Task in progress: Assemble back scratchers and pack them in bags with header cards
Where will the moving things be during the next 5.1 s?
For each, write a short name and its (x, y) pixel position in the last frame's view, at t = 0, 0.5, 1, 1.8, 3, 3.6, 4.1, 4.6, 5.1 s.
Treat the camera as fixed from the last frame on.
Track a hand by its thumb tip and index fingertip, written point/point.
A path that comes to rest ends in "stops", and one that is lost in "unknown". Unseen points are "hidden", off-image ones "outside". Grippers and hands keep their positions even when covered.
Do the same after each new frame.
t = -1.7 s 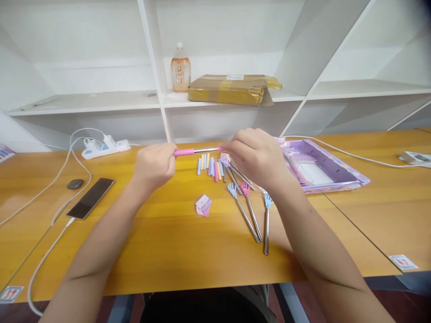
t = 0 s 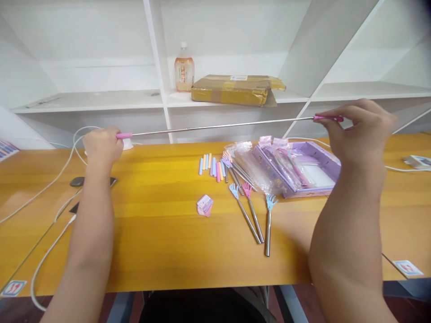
pink telescopic back scratcher: (219, 127) (218, 126) (214, 132) (197, 154) (200, 146) stops
left hand: (123, 138)/(115, 144) (117, 138)/(111, 144) (135, 143)/(132, 148) (173, 159)/(173, 163) (184, 157)/(181, 162) stops
right hand: (312, 113)/(320, 121) (314, 108)/(322, 120) (293, 123)/(297, 127) (223, 148)/(222, 155) (254, 170)/(255, 167) unknown

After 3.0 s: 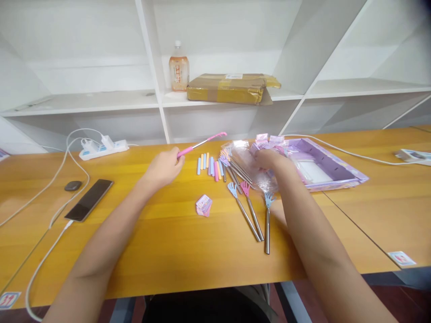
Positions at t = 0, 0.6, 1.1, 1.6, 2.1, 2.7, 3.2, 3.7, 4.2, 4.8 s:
pink telescopic back scratcher: (197, 146) (198, 147) (196, 145) (197, 145) (197, 146) (193, 142) (201, 138) (214, 139) (249, 112) (202, 163)
clear plastic bag: hidden hidden hidden hidden (256, 161) (238, 134) (204, 151) (214, 143) (173, 146) (161, 143)
left hand: (181, 157)/(178, 163) (182, 158)/(180, 163) (183, 156)/(178, 164) (184, 157)/(179, 165) (184, 158)/(179, 165) (182, 155)/(181, 157) (209, 168)/(210, 169) (214, 172)/(212, 178) (171, 131)/(170, 139) (149, 121)/(151, 131)

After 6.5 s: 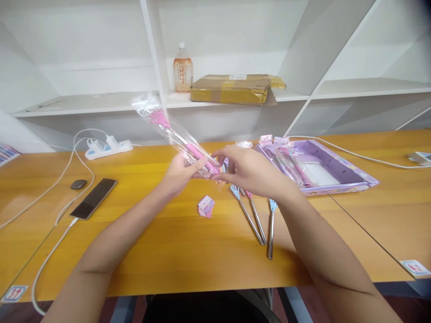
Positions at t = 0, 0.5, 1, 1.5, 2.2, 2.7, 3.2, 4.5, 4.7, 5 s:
pink telescopic back scratcher: (183, 144) (175, 139) (181, 140) (183, 137) (181, 168) (180, 193) (183, 200) (189, 215) stops
clear plastic bag: (178, 138) (175, 141) (176, 135) (177, 131) (177, 161) (180, 188) (183, 196) (190, 212) stops
pink and purple header card: (206, 205) (206, 205) (206, 205) (206, 205) (206, 205) (206, 205) (206, 205) (210, 159) stops
left hand: (211, 159)/(204, 157) (193, 146)/(191, 149) (209, 162)/(205, 157) (214, 175)/(207, 159) (177, 141)/(179, 140) (183, 148)/(181, 155) (186, 144)/(185, 157) (207, 160)/(209, 162) (209, 164)/(211, 167) (212, 172)/(213, 168)
right hand: (214, 176)/(213, 161) (217, 173)/(213, 171) (209, 165)/(213, 168) (207, 167)/(210, 169) (196, 196)/(202, 190) (200, 215)/(199, 210) (209, 200)/(208, 199) (214, 157)/(215, 158) stops

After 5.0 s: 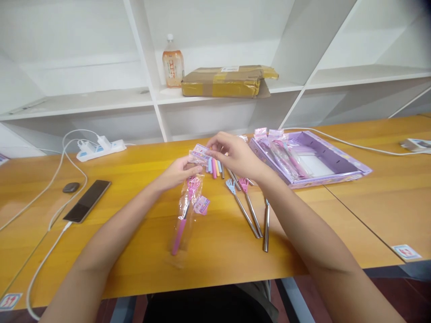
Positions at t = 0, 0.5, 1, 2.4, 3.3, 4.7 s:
pink telescopic back scratcher: (185, 214) (185, 216) (185, 217) (188, 211) (189, 211) (190, 198)
clear plastic bag: (185, 212) (186, 214) (186, 216) (189, 210) (190, 209) (190, 194)
pink and purple header card: (199, 154) (200, 159) (204, 164) (206, 163) (205, 164) (191, 151)
left hand: (205, 168)/(207, 165) (206, 171)/(207, 167) (208, 175)/(209, 170) (207, 171)/(208, 155) (196, 173)/(192, 159) (190, 151)/(185, 156)
right hand: (207, 152)/(208, 152) (205, 157)/(209, 154) (208, 165)/(210, 157) (208, 155)/(218, 162) (207, 151)/(216, 158) (189, 188)/(198, 186)

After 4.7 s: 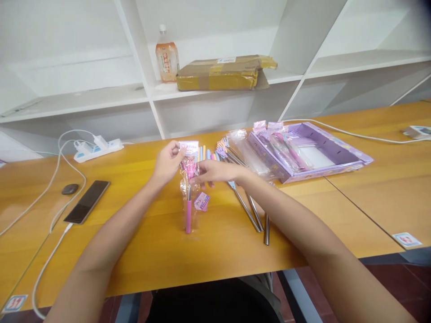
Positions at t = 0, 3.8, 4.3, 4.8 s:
pink telescopic back scratcher: (189, 196) (276, 153) stops
clear plastic bag: (189, 191) (276, 153) stops
pink and purple header card: (189, 148) (257, 127) stops
left hand: (188, 148)/(183, 153) (161, 158)/(157, 156) unknown
right hand: (188, 186)/(197, 183) (290, 114)/(280, 111) unknown

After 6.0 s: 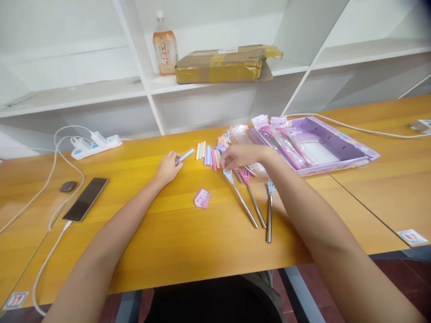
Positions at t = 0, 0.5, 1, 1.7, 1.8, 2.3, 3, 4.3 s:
light blue handle sleeve: (185, 156) (187, 158) (189, 162) (189, 160) (188, 160) (182, 150) (168, 132) (180, 140)
blue-claw metal back scratcher: (240, 197) (228, 136) (214, 139) (215, 138) (215, 138) (213, 136) (214, 120) (208, 133)
left hand: (179, 163)/(181, 161) (184, 166)/(184, 161) (185, 168)/(186, 164) (185, 168)/(187, 164) (185, 167)/(186, 163) (176, 150)/(179, 152) (164, 135)/(165, 136) (170, 144)/(177, 145)
right hand: (226, 171)/(224, 171) (244, 107)/(244, 112) (234, 111)/(233, 116) (236, 111)/(235, 116) (235, 111)/(236, 117) (233, 114)/(236, 117) (240, 114)/(245, 109) (221, 129)/(219, 134)

